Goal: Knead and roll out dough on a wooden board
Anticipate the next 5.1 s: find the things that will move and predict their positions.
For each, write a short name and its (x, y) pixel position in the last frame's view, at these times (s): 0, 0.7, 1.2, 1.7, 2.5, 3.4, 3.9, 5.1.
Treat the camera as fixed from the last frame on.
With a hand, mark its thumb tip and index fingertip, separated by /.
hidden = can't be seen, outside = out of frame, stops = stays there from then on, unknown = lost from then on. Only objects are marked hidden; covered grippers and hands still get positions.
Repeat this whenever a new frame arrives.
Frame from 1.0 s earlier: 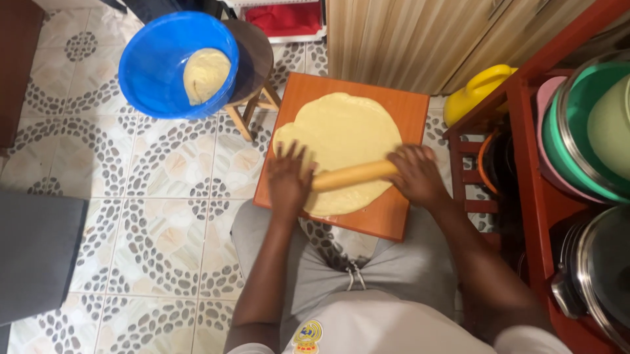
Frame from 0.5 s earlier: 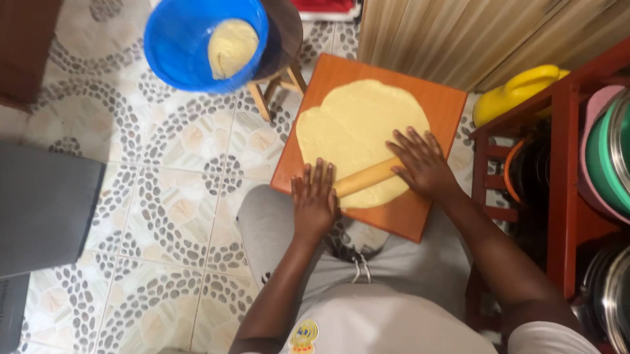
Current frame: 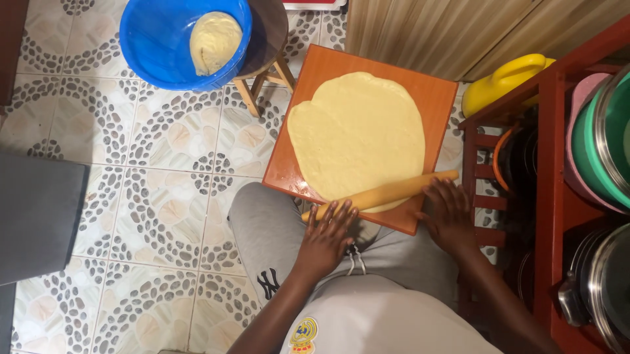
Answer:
wooden rolling pin: (380, 196) (362, 209) (370, 176) (417, 151) (382, 122) (396, 129) (376, 78) (378, 131)
left hand: (353, 239)/(356, 211) (320, 210)/(324, 191) (358, 157)/(373, 140) (440, 104)/(445, 81) (352, 108)/(355, 81) (362, 149)/(362, 120) (344, 69)/(336, 55) (341, 157)/(335, 137)
right hand: (417, 213)/(427, 186) (407, 239)/(413, 218) (380, 221)/(406, 206) (441, 176)/(468, 172) (404, 138)/(406, 121) (430, 140)/(436, 116) (405, 98)/(409, 71) (424, 136)/(426, 118)

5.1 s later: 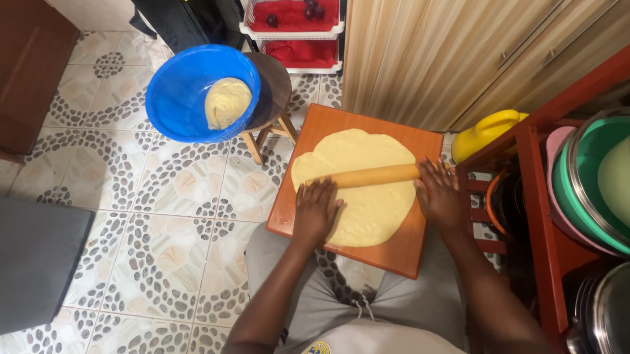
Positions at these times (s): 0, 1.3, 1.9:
wooden rolling pin: (374, 176) (347, 173) (326, 201)
left hand: (340, 199)/(334, 181) (309, 156)/(305, 143) (285, 211)/(285, 190)
right hand: (417, 180)/(418, 164) (380, 195)/(383, 170) (357, 230)/(364, 206)

